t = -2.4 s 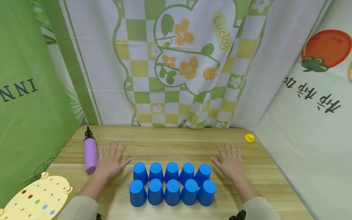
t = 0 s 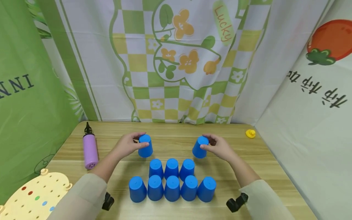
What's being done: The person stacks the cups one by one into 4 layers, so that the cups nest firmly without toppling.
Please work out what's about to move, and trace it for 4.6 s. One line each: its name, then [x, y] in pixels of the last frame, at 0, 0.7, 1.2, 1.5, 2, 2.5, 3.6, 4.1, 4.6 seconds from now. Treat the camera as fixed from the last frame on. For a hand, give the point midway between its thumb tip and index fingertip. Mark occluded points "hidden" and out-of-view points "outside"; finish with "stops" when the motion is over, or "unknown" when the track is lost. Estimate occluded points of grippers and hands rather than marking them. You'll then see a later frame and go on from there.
blue plastic cup: [145, 146] [165, 142] [166, 147] stops
blue plastic cup: [200, 147] [181, 142] [179, 147] stops
blue plastic cup: [156, 168] [156, 168] [156, 168] [156, 168] [156, 168] [156, 168] [154, 164] [151, 149] [152, 147]
left hand: [150, 138] [170, 134] [171, 140] [171, 140] [162, 137] [156, 151] [157, 156] [153, 141] [154, 140]
right hand: [204, 140] [184, 134] [181, 140] [181, 140] [187, 138] [191, 151] [189, 162] stops

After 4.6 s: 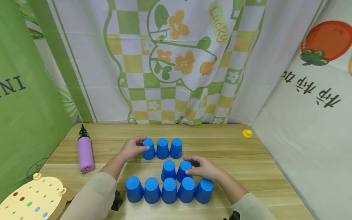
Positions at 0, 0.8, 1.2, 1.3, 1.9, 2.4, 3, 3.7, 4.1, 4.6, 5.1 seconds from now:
blue plastic cup: [184, 170] [186, 168] [190, 155] [190, 153] stops
blue plastic cup: [134, 189] [134, 189] [134, 189] [134, 189] [134, 189] [134, 190] [134, 189] [134, 189] [134, 190] [131, 177] [142, 145]
blue plastic cup: [203, 191] [203, 191] [203, 191] [203, 191] [203, 191] [203, 191] [203, 191] [203, 191] [203, 190] [204, 178] [196, 149]
left hand: [151, 141] [147, 142] [139, 152] [138, 155] [135, 172] [136, 178] [137, 179] [138, 180] [137, 181] [134, 167] [146, 137]
right hand: [187, 164] [190, 160] [194, 147] [194, 145] [194, 141] [192, 142] [197, 145] [206, 174] [208, 182] [209, 169] [201, 142]

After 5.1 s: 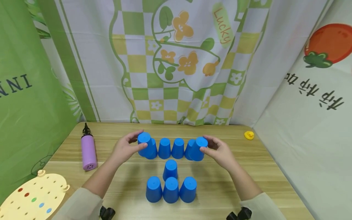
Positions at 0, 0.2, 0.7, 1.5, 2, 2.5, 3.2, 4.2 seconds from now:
blue plastic cup: [145, 144] [150, 138] [157, 135] stops
blue plastic cup: [199, 149] [194, 143] [189, 136] [188, 135] [185, 138] stops
blue plastic cup: [188, 189] [188, 189] [188, 189] [188, 189] [188, 189] [188, 189] [188, 189] [190, 181]
left hand: [149, 137] [153, 130] [161, 126] [161, 125] [152, 132] [149, 153] [159, 176] [160, 179]
right hand: [203, 142] [200, 136] [193, 128] [192, 128] [199, 134] [197, 150] [190, 174] [192, 173]

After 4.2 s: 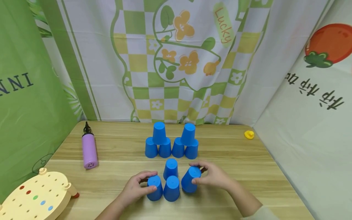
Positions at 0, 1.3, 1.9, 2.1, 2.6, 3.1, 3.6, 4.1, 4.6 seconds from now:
blue plastic cup: [191, 180] [174, 128] [173, 133] stops
right hand: [192, 171] [175, 120] [173, 126] [173, 126] [172, 126] [178, 125] [182, 151] [176, 174] [172, 180]

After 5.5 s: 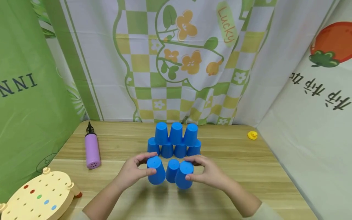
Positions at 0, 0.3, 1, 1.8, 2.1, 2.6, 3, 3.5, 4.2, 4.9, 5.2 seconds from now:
blue plastic cup: [156, 170] [159, 146] [168, 118] stops
blue plastic cup: [184, 175] [189, 152] [188, 119] stops
blue plastic cup: [172, 171] [172, 171] [172, 171] [172, 171] [172, 171] [172, 171] [172, 171] [172, 171] [173, 170] [174, 169] [178, 149]
left hand: [160, 160] [163, 137] [172, 108] [175, 107] [175, 107] [163, 114] [155, 127] [156, 138] [156, 139] unknown
right hand: [187, 167] [193, 145] [191, 111] [188, 108] [190, 108] [195, 113] [194, 128] [183, 149] [175, 163] [177, 159] [183, 141]

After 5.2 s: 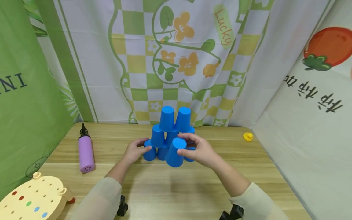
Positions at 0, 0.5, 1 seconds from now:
blue plastic cup: [176, 152] [182, 112] [178, 99]
right hand: [180, 143] [185, 101] [181, 87]

